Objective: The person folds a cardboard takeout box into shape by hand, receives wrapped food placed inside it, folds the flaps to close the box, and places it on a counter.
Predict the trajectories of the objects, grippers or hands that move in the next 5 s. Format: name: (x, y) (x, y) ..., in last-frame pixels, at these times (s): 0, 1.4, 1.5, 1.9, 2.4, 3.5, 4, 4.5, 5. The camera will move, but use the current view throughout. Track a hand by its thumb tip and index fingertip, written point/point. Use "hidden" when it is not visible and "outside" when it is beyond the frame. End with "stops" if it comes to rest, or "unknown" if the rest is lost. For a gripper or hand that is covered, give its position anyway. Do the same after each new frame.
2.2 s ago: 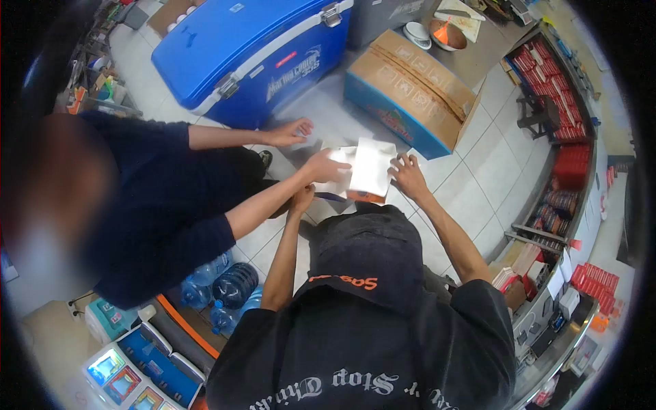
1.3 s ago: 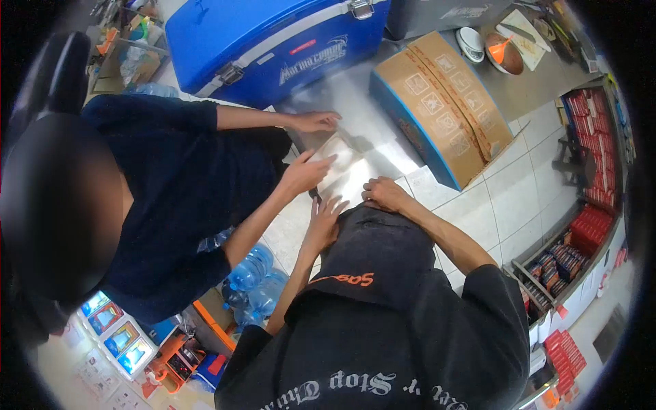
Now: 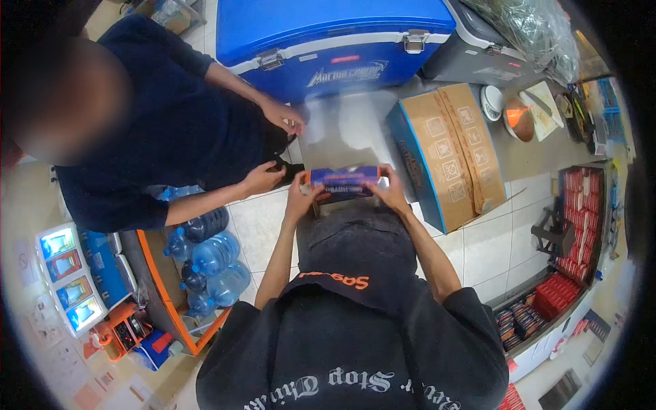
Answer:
purple and orange cardboard takeout box: (343, 182) (352, 196) (353, 195) (349, 193) (353, 204) (357, 198) (356, 192) stops
left hand: (326, 189)/(312, 174) (350, 181)/(350, 192) (345, 178)/(347, 190) (335, 191)/(327, 188) (336, 198)/(332, 184) (353, 213)/(348, 195) (357, 201)/(348, 188) (357, 199)/(350, 187) (353, 203)/(352, 184)
right hand: (366, 183)/(374, 169) (371, 189)/(370, 168) (367, 187)/(367, 170) (363, 176)/(371, 165) (367, 202)/(375, 188) (364, 205)/(365, 187) (363, 195)/(363, 184) (360, 191)/(361, 182) (369, 196)/(367, 182)

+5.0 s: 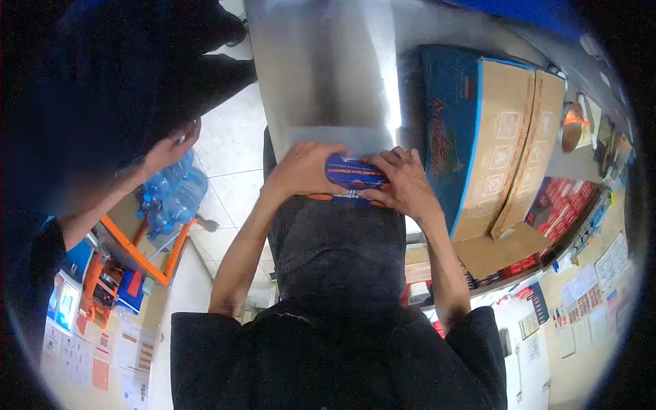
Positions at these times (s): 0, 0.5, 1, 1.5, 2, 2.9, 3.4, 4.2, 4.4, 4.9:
purple and orange cardboard takeout box: (352, 177) (279, 265) (270, 371) (292, 213) (268, 304) outside outside outside outside outside
left hand: (339, 190)/(340, 151) (284, 284)/(188, 195) (165, 350)/(200, 251) (264, 180)/(286, 136) (178, 350)/(191, 244) outside outside unknown
right hand: (366, 191)/(368, 162) (315, 312)/(360, 282) outside outside/(332, 393) unknown

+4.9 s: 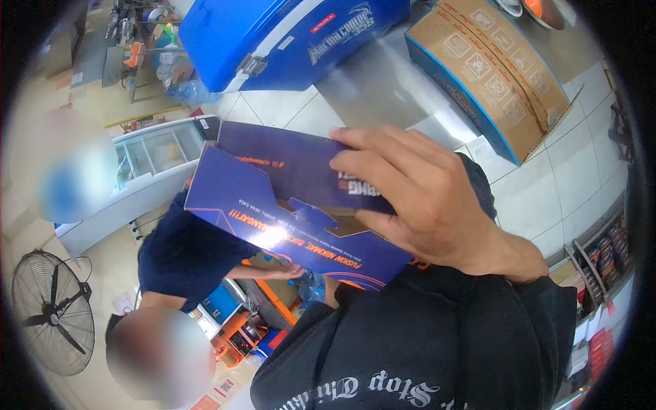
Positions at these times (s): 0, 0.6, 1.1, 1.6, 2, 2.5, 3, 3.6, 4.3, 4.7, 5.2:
purple and orange cardboard takeout box: (297, 205) (295, 214) (303, 218) (309, 205) (318, 196) (342, 180) (341, 184) (341, 182) (349, 170) (369, 156) (337, 153)
left hand: (176, 183)/(202, 120) (262, 271)/(275, 219) (268, 273)/(282, 223) (272, 268)/(284, 219) (274, 237)/(290, 189) (290, 197)/(312, 156) (295, 195)/(313, 164) (297, 199)/(317, 170) (296, 194)/(316, 159) (305, 165)/(330, 130) (286, 145)/(320, 115)
right hand: (360, 206)/(338, 159) (346, 171)/(334, 144) (341, 170)/(323, 140) (340, 165)/(332, 135) (358, 172)/(342, 143) (366, 163)/(355, 139) (363, 171)/(360, 163) (371, 211)/(361, 168) (371, 204)/(366, 157) (388, 199)/(403, 150) (344, 204)/(365, 182)

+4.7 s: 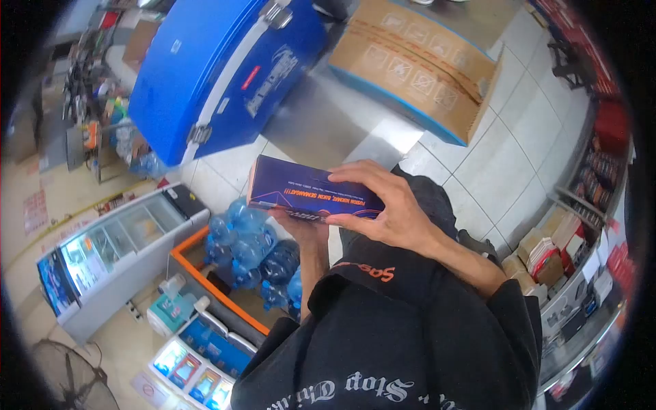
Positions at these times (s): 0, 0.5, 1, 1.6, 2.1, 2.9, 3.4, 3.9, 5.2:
purple and orange cardboard takeout box: (313, 191) (288, 195) (284, 225) (316, 233) (332, 244) (332, 294) (338, 295) (339, 287) (340, 290)
left hand: (263, 214)/(279, 176) (244, 201)/(268, 165) (254, 211)/(287, 188) (292, 207)/(326, 198) (308, 224)/(337, 205) (330, 272)/(335, 261) (337, 271)/(345, 261) (339, 262)/(345, 248) (341, 264)/(348, 247)
right hand: (334, 224)/(335, 178) (304, 238)/(314, 214) (275, 271)/(301, 245) (319, 271)/(332, 253) (328, 286)/(352, 275) (335, 301)/(355, 286) (346, 299)/(355, 289) (351, 288)/(361, 280) (350, 295)/(360, 290)

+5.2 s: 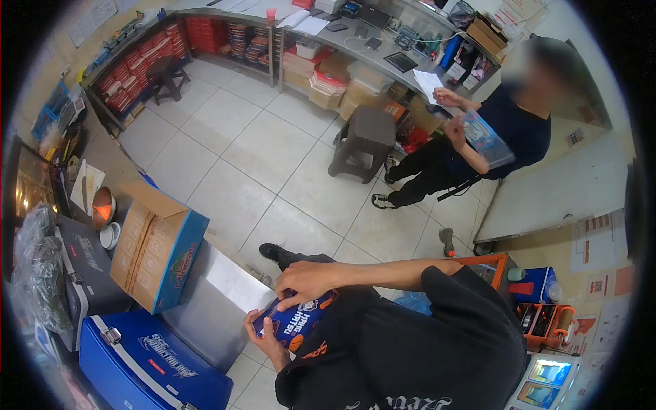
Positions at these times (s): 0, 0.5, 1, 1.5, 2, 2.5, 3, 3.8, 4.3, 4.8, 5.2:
purple and orange cardboard takeout box: (295, 317) (298, 307) (302, 307) (298, 312) (288, 315) (282, 331) (285, 335) (295, 325) (309, 317) (348, 261) (412, 186)
left hand: (267, 317)/(255, 311) (268, 313)/(255, 310) (267, 313)/(261, 310) (269, 316)/(261, 311) (290, 328)/(264, 318) (293, 347)/(264, 337) (292, 349)/(277, 343) (297, 345)/(280, 337) (282, 324)/(271, 316) (309, 253)/(291, 241) (395, 156)/(382, 151)
right hand: (283, 309)/(288, 297) (345, 135)/(346, 140) (344, 173)/(329, 157) (298, 303)/(290, 288) (308, 314)/(296, 293) (303, 330)/(286, 310) (306, 333)/(291, 317) (295, 293)/(300, 296) (312, 272)/(312, 285) (382, 250)/(354, 237) (456, 158)/(438, 159)

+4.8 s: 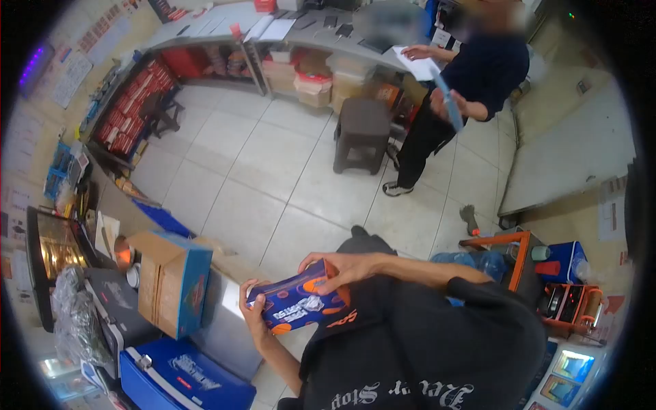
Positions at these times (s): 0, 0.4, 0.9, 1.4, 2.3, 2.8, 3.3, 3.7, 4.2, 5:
purple and orange cardboard takeout box: (297, 299) (372, 203) (398, 171) (396, 179) (401, 177) (401, 182) (401, 179) (401, 178) (402, 183) (403, 187)
blue packet in clear plastic wrap: (447, 98) (447, 98) (447, 98) (447, 98) (447, 98) (386, 44) (420, 38) (439, 34) (428, 41) (430, 44)
left hand: (262, 294)/(252, 281) (338, 180)/(333, 170) (382, 144)/(377, 138) (380, 148)/(372, 142) (388, 153)/(380, 141) (388, 156)/(373, 146) (386, 152)/(373, 143) (388, 150)/(374, 142) (386, 158)/(373, 145) (385, 160)/(373, 148)
right hand: (318, 294)/(301, 276) (428, 156)/(408, 160) (413, 163)/(413, 177) (404, 170)/(405, 179) (411, 108)/(413, 98) (379, 61)/(385, 39) (432, 36)/(423, 35) (459, 34)/(441, 32) (442, 39)/(439, 38) (439, 44)/(437, 39)

